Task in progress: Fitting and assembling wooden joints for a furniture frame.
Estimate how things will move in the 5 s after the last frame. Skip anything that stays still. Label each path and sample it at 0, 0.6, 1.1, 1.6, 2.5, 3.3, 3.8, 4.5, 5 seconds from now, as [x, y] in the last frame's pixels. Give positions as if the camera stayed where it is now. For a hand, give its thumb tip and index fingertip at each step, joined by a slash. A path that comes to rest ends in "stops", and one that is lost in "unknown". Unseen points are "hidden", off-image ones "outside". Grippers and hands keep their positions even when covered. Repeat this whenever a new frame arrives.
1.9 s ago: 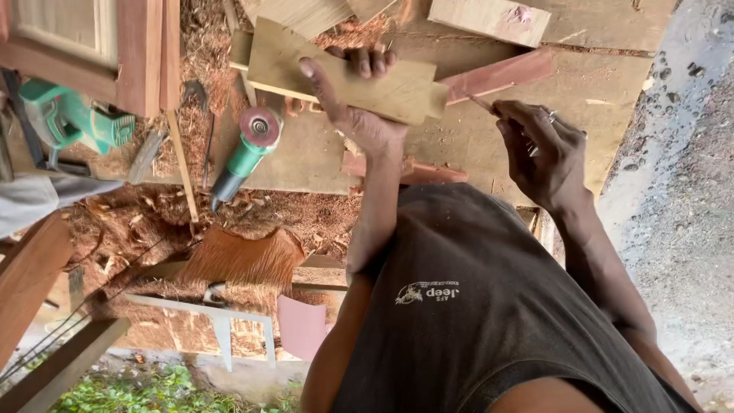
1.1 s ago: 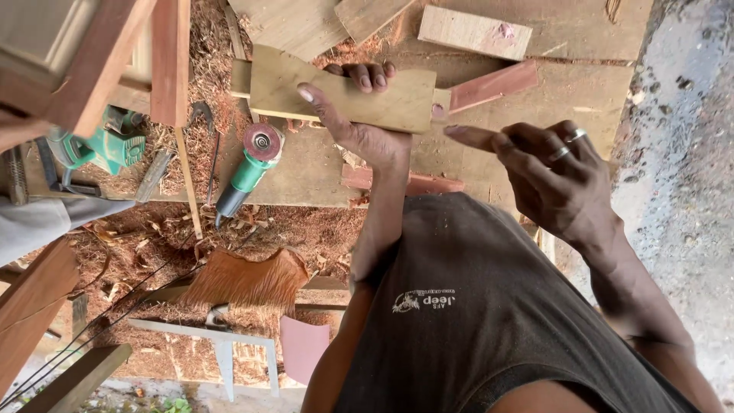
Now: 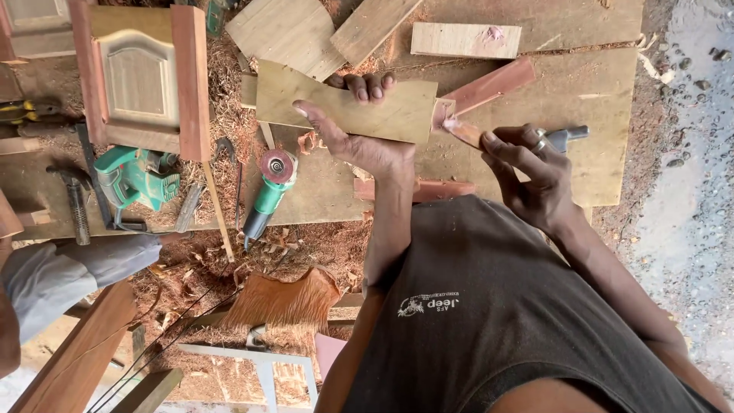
yellowish curved wooden rail with tenons: [344, 109] [350, 119] [353, 116] [346, 92] [412, 98] [365, 122] [367, 135] [365, 137] [359, 132]
thin pointed wooden glue stick: [482, 140] [505, 141] [482, 136] [494, 147] [504, 44] [524, 98] [533, 148] [506, 53] [480, 106]
left hand: [303, 113]/[353, 101] [309, 122]/[359, 113] [314, 117]/[346, 94] [318, 102]/[345, 69] [427, 114]/[400, 93] [410, 150]/[401, 86] [409, 150]/[391, 100] [398, 153]/[375, 101] [407, 157]/[384, 97]
right hand: [486, 153]/[483, 140] [510, 142]/[502, 144] [487, 145]/[478, 141] [488, 170]/[487, 147] [510, 48]/[506, 48] [513, 105]/[487, 100] [518, 182]/[489, 154] [508, 51]/[503, 57] [488, 108]/[474, 103]

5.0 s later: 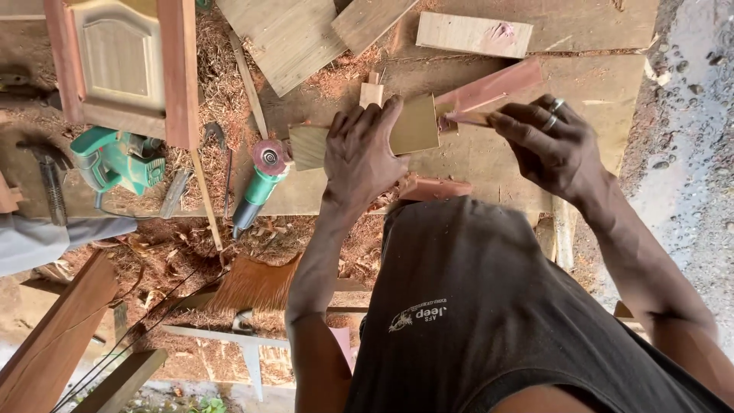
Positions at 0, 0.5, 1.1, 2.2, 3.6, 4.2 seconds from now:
yellowish curved wooden rail with tenons: [367, 134] [375, 146] [377, 150] [380, 150] [403, 125] [384, 129]
thin pointed wooden glue stick: [499, 122] [581, 157] [579, 137] [536, 191] [548, 106] [522, 44]
left hand: [414, 162]/[396, 99] [419, 167]/[413, 114] [424, 175]/[422, 119] [411, 169]/[419, 113] [409, 148]/[398, 96] [406, 125]/[373, 102]
right hand: [505, 123]/[493, 120] [556, 169]/[537, 172] [546, 156]/[518, 153] [553, 197]/[535, 180] [553, 117]/[545, 114] [528, 46]/[529, 58]

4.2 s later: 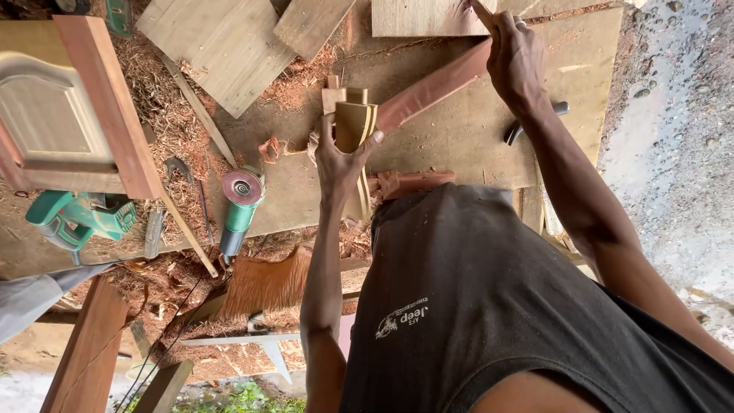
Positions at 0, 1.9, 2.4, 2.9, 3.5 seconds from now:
yellowish curved wooden rail with tenons: [356, 143] [348, 171] [347, 180] [348, 180] [342, 198]
thin pointed wooden glue stick: [489, 21] [548, 178] [490, 175] [507, 207] [523, 57]
left hand: [378, 137]/[338, 113] [403, 181]/[394, 128] [400, 184]/[390, 130] [395, 182]/[392, 134] [387, 196]/[376, 153]
right hand: [495, 22]/[498, 35] [558, 139]/[551, 183] [503, 187]/[488, 184] [537, 213]/[502, 214] [530, 61]/[523, 54]

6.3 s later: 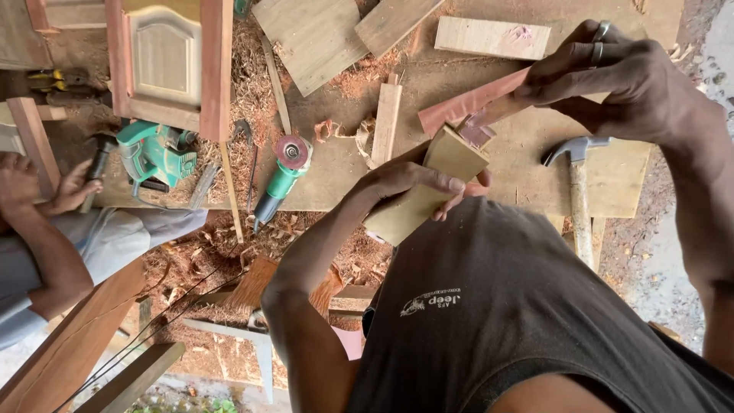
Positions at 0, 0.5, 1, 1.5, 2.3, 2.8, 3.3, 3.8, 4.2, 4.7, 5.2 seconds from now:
yellowish curved wooden rail with tenons: [428, 186] [437, 172] [388, 75] [404, 40] [387, 39] stops
thin pointed wooden glue stick: [528, 96] [538, 95] [525, 121] [568, 67] [536, 45] [517, 75] [454, 154] [467, 126] [471, 143] [505, 177] [530, 150]
straight brown wooden rail with tenons: [387, 122] [387, 122] [387, 122] [387, 122] [395, 43] [364, 92] [370, 109] [320, 118] [324, 87] [347, 121] [371, 125]
left hand: [458, 195]/[490, 192] [458, 186]/[492, 174] [331, 42]/[364, 25] [402, 30]/[369, 27] [389, 125]/[365, 110] [365, 128]/[358, 128] [381, 142]/[379, 132] [279, 145]/[285, 104] [286, 133]/[295, 100] [291, 147]/[295, 111] [287, 137]/[307, 111]
right hand: [539, 119]/[529, 101] [536, 104]/[537, 102] [523, 132]/[527, 121] [573, 72]/[572, 65] [543, 49]/[538, 59] [515, 81]/[525, 83] [449, 159]/[449, 143] [476, 136]/[477, 132] [484, 151]/[480, 139] [493, 183]/[469, 170] [506, 155]/[487, 152]

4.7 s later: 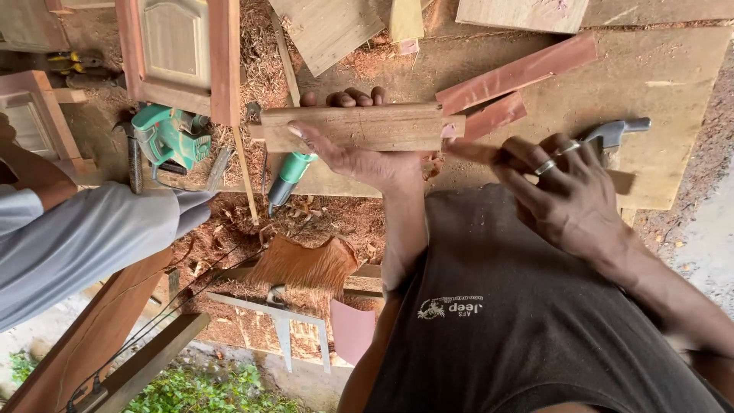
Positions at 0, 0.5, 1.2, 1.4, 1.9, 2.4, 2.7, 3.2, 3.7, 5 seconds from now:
thin pointed wooden glue stick: [533, 165] [566, 137] [593, 35] [582, 33] [565, 18] [522, 73] [498, 96] [537, 152] [571, 107] [526, 37]
straight brown wooden rail with tenons: [352, 127] [360, 128] [394, 97] [417, 63] [406, 45] [366, 58] [358, 76] [349, 100] [373, 98] [457, 57]
left hand: [301, 134]/[306, 95] [297, 125]/[318, 95] [347, 90]/[348, 68] [376, 61]/[384, 55] [365, 59]/[373, 45] [342, 66]/[367, 63] [332, 77]/[360, 70] [319, 91]/[353, 84] [337, 83]/[373, 78] [461, 83]/[436, 45]
right hand: [520, 171]/[494, 158] [537, 142]/[515, 139] [604, 39]/[602, 31] [592, 28]/[589, 36] [575, 24]/[566, 37] [525, 79]/[524, 69] [525, 103]/[496, 97] [519, 158]/[503, 159] [560, 109]/[533, 104] [521, 45]/[515, 34]

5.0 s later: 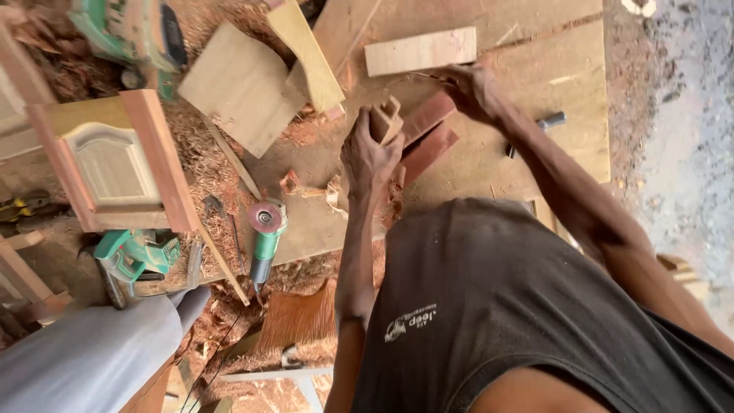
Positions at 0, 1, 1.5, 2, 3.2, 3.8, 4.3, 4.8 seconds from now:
thin pointed wooden glue stick: [442, 73] [499, 205] [507, 170] [489, 54] [439, 63] [437, 68] [433, 142] [479, 171]
straight brown wooden rail with tenons: [384, 124] [339, 196] [339, 194] [343, 184] [369, 136] [369, 146] [344, 175] [341, 189]
left hand: [397, 130]/[364, 105] [402, 201]/[381, 157] [405, 201]/[382, 149] [390, 175]/[365, 139] [383, 132]/[369, 131] [385, 147]/[366, 137] [402, 174]/[372, 134] [390, 187]/[371, 138]
right hand: [439, 81]/[431, 72] [487, 207]/[455, 204] [474, 186]/[463, 194] [502, 63]/[496, 60] [452, 63]/[439, 58] [444, 73]/[423, 55] [440, 145]/[431, 138] [472, 176]/[445, 174]

